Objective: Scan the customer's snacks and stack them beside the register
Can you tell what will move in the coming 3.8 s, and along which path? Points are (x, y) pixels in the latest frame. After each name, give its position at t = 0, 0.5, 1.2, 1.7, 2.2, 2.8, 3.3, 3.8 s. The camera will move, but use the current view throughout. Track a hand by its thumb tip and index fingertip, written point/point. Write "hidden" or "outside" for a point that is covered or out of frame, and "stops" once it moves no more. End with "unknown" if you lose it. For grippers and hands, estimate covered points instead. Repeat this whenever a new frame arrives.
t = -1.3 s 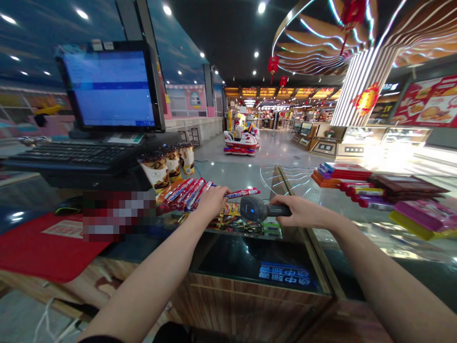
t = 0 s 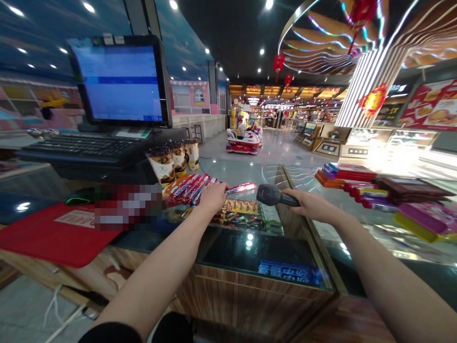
dark gray barcode scanner: (274, 196) (272, 201) (269, 214) (265, 215) stops
long red candy pack: (239, 189) (240, 188) (241, 189) (239, 190) (237, 191) (235, 189) (217, 185) (204, 190)
left hand: (226, 194)/(228, 190) (227, 194)/(228, 190) (229, 196)/(230, 192) (225, 200)/(229, 193) (223, 200)/(229, 194) (219, 198)/(225, 189) (202, 198)/(205, 185) (195, 204)/(196, 191)
right hand: (290, 208)/(280, 196) (286, 216)/(275, 197) (284, 226)/(271, 210) (262, 187)/(259, 182) (249, 185)/(249, 181) (248, 178)/(246, 182) (231, 166)/(228, 173) (210, 164)/(214, 169)

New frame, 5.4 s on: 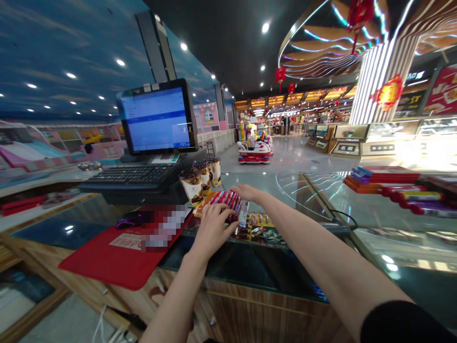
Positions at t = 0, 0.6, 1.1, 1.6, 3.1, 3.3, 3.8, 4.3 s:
left hand: (237, 223)/(236, 215) (243, 226)/(245, 221) (241, 226)/(242, 219) (243, 227)/(244, 221) (300, 184)/(301, 183) (311, 182)/(312, 182) (389, 191)/(393, 190) outside
right hand: (230, 187)/(232, 195) (232, 187)/(233, 195) (229, 189)/(230, 196) (233, 188)/(233, 197) (378, 186)/(362, 190) (400, 186)/(382, 190) outside/(453, 185) outside

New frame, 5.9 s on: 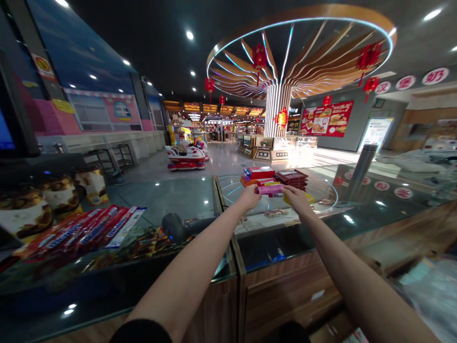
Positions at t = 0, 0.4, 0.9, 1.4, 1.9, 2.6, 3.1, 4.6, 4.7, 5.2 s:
pink snack pack: (270, 189) (242, 183) (195, 190) (169, 204) (176, 204) (178, 208) (174, 202) (169, 208) (167, 207) (161, 208)
left hand: (262, 198)/(264, 191) (234, 179)/(236, 179) (193, 181)/(194, 184) (168, 200)/(172, 201) (175, 212)/(176, 205) (174, 209)/(178, 211) (173, 211)/(173, 204) (165, 220)/(169, 210) (162, 219)/(166, 210) (157, 221)/(159, 210)
right hand: (282, 190)/(278, 187) (257, 184)/(250, 182) (218, 184)/(211, 185) (196, 191)/(187, 198) (200, 197)/(196, 205) (196, 204)/(194, 210) (197, 197)/(194, 201) (195, 223)/(187, 214) (200, 239)/(186, 221) (201, 236)/(187, 226)

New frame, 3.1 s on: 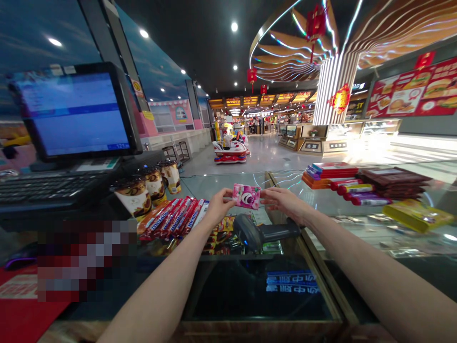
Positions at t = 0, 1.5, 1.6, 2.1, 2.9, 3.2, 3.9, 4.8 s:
dark gray barcode scanner: (258, 232) (258, 232) (258, 232) (254, 226) (256, 210) (256, 212) (256, 224) (259, 232)
pink snack pack: (246, 196) (239, 200) (237, 199) (232, 200) (230, 201) (232, 200) stops
left hand: (237, 203)/(236, 196) (230, 211)/(233, 202) (228, 210)/(231, 201) (224, 211)/(223, 201) (224, 212)/(224, 201) (224, 212)/(223, 200) (225, 212)/(224, 200) (226, 209)/(224, 200)
right hand: (263, 192)/(259, 196) (270, 223)/(257, 210) (279, 243)/(258, 218) (274, 237)/(257, 222) (267, 224)/(260, 212) (267, 225)/(262, 213) (271, 237)/(259, 220) (267, 206)/(259, 203)

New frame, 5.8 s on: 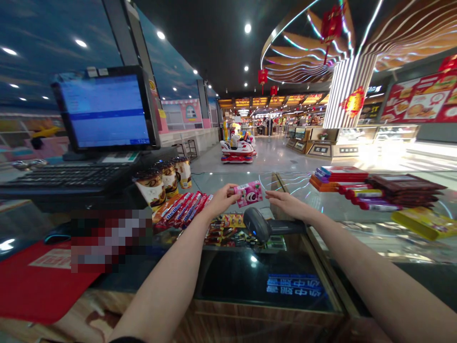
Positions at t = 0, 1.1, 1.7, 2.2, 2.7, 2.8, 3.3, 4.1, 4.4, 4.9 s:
pink snack pack: (249, 194) (248, 195) (247, 196) (235, 194) (222, 190) (222, 189) (222, 188) (211, 188) (195, 188) (187, 189)
long white and blue candy pack: hidden hidden hidden hidden (222, 211) (222, 211) (222, 217) (203, 227) (205, 218) (205, 218)
left hand: (241, 196)/(240, 189) (244, 207)/(241, 200) (249, 190)/(258, 184) (235, 187)/(244, 185) (222, 184)/(230, 180) (223, 184)/(229, 179) (221, 209)/(224, 211) (208, 213)/(211, 215) (183, 192)/(195, 180) (183, 190)/(187, 185)
right hand: (269, 200)/(261, 192) (264, 189)/(252, 184) (287, 182)/(279, 177) (281, 188)/(273, 185) (228, 184)/(220, 179) (227, 185)/(218, 178) (228, 188)/(222, 184) (214, 188)/(212, 185) (201, 190)/(195, 188) (190, 191)/(183, 189)

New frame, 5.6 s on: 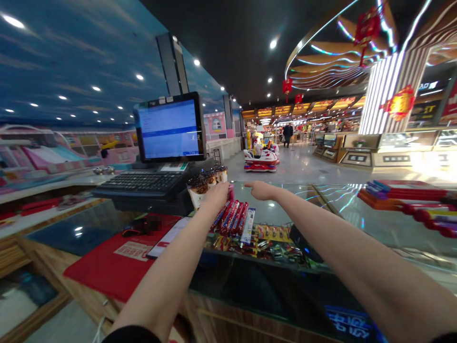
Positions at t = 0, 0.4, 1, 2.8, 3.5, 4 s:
yellow snack pack: outside outside outside outside (412, 221) (349, 197)
left hand: (225, 194)/(231, 188) (235, 194)/(245, 187) (293, 190)/(298, 185) unknown
right hand: (254, 193)/(244, 187) (289, 197)/(276, 189) (402, 216)/(372, 200) outside (446, 235)/(423, 224) (371, 205)/(359, 194)

